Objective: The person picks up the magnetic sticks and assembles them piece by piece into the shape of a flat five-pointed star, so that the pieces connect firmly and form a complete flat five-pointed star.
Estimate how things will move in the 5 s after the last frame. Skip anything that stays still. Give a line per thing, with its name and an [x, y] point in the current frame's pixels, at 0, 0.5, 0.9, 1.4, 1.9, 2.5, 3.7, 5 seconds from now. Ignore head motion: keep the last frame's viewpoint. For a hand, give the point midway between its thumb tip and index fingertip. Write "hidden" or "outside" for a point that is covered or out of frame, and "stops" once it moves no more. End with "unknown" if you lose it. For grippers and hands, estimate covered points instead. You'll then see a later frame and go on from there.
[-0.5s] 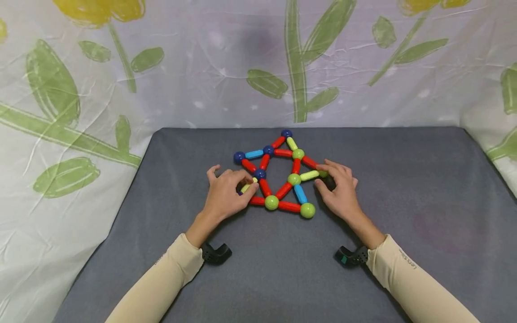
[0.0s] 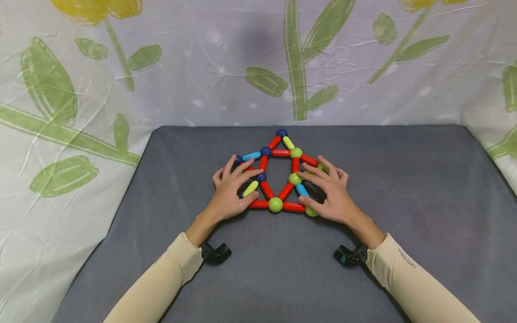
colorful magnetic stick-and-ball star: [279, 173] [280, 184] [280, 185] [282, 191] [282, 191] [282, 191] stops
left hand: [255, 181] [256, 187] [258, 189] [261, 196] [256, 182] [231, 169] [233, 173] [263, 197]
right hand: [291, 185] [293, 189] [290, 189] [291, 190] [297, 178] [323, 166] [307, 173] [295, 194]

